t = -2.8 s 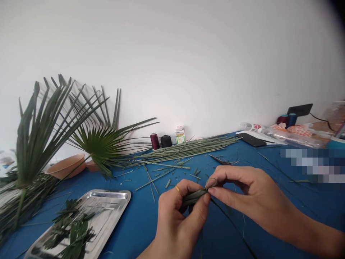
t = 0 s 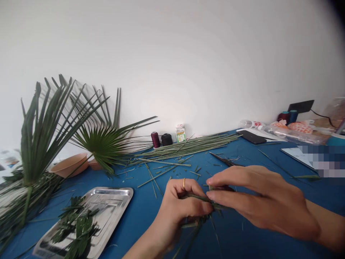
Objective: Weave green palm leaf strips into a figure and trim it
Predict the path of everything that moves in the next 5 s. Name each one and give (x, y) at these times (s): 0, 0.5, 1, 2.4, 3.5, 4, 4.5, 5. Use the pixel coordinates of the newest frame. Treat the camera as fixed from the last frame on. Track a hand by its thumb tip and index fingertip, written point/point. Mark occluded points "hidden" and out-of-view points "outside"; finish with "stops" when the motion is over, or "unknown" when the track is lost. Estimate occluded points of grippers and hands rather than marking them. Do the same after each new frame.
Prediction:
woven green palm leaf figure: (210, 204) (207, 199) (208, 199) (209, 191) (201, 187) (198, 184) (194, 184) (193, 188)
left hand: (211, 209)/(206, 208) (209, 203)/(208, 215) (210, 204)/(209, 216) (214, 195)/(200, 198) (202, 178)/(201, 183) (195, 176)/(193, 177) (192, 176)/(191, 176) (189, 177)/(187, 178)
right hand: (224, 192)/(209, 197) (212, 189)/(205, 158) (211, 189)/(201, 160) (214, 191)/(210, 186) (208, 187)/(200, 177) (217, 172)/(211, 172) (205, 181)/(202, 173) (204, 197)/(202, 199)

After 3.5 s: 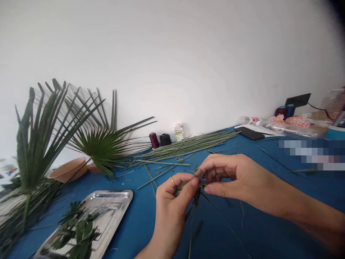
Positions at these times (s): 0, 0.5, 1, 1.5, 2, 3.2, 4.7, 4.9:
woven green palm leaf figure: (198, 187) (195, 185) (191, 185) (190, 188) (193, 187) (193, 190) (199, 185) (203, 185)
left hand: (199, 178)/(198, 183) (191, 177)/(190, 177) (189, 177)/(187, 177) (185, 177)/(184, 179) (187, 181)/(187, 187) (186, 176)/(186, 183) (194, 179)/(197, 177) (199, 184)/(203, 183)
right hand: (205, 187)/(197, 177) (213, 172)/(207, 171) (201, 181)/(198, 173) (201, 197)/(199, 200) (198, 183)/(197, 192) (201, 203)/(212, 220) (202, 179)/(207, 190) (206, 178)/(215, 190)

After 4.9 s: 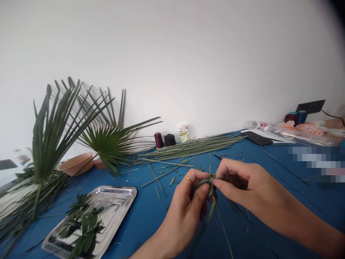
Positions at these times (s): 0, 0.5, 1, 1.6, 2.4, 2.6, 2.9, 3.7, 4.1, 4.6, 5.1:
woven green palm leaf figure: (211, 186) (207, 186) (206, 184) (202, 186) (196, 183) (196, 183) (202, 186) (206, 183) stops
left hand: (206, 184)/(211, 184) (209, 184)/(202, 186) (205, 181)/(204, 182) (204, 177)/(199, 183) (190, 170)/(194, 176) (188, 170)/(191, 174) (195, 175)/(199, 177) (203, 178)/(198, 181) (200, 178)/(203, 181) (198, 175)/(200, 183) (200, 177)/(198, 186)
right hand: (214, 180)/(223, 191) (216, 187)/(215, 199) (213, 185)/(219, 197) (210, 187)/(215, 200) (207, 200)/(204, 182) (214, 195)/(205, 183) (209, 184)/(204, 183) (208, 177)/(206, 181) (213, 181)/(206, 186) (213, 174)/(212, 182) (209, 177)/(210, 184)

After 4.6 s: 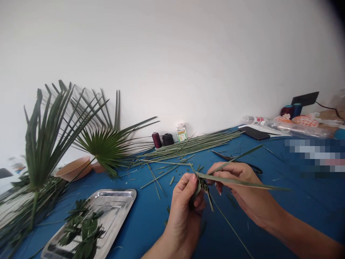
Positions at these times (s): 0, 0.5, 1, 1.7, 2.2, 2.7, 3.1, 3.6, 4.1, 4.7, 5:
woven green palm leaf figure: (202, 183) (204, 184) (208, 190) (208, 183) (209, 186) (208, 187) (209, 188) (208, 184) (210, 186) (215, 191) (219, 207)
left hand: (196, 174)/(198, 183) (198, 176)/(196, 185) (208, 183)/(202, 188) (210, 183)/(206, 186) (209, 181)/(205, 187) (211, 187)/(212, 193) (215, 194)/(217, 189) (209, 185)/(211, 187) (215, 190)/(211, 187) (183, 174)/(186, 163) (214, 201)/(221, 198)
right hand: (210, 173)/(210, 180) (207, 176)/(208, 183) (204, 174)/(206, 180) (215, 184)/(212, 185) (214, 190)/(218, 196) (216, 187)/(212, 188) (213, 178)/(217, 188) (215, 185)/(213, 190) (216, 183)/(211, 179) (238, 197)/(224, 199) (250, 227)/(225, 232)

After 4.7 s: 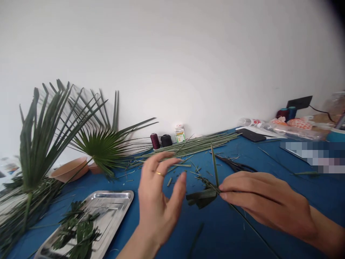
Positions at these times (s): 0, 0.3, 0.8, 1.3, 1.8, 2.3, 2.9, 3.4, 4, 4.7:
woven green palm leaf figure: (211, 192) (216, 207) (217, 203) (220, 202) (219, 206) (217, 201) (218, 201) (214, 198) (220, 213) (219, 199)
left hand: (181, 175)/(184, 164) (211, 201)/(217, 198) (217, 201)/(215, 202) (221, 201)/(223, 207) (226, 211)/(224, 209) (220, 201)/(221, 201) (220, 201)/(215, 204) (220, 200)/(211, 203) (216, 205)/(226, 211) (220, 195)/(218, 198)
right hand: (234, 197)/(221, 200) (244, 226)/(221, 232) (239, 213)/(225, 220) (253, 221)/(239, 231) (255, 240)/(237, 235) (231, 199)/(230, 203) (229, 195)/(225, 201) (230, 196)/(226, 201) (227, 208)/(223, 210) (226, 196)/(227, 202)

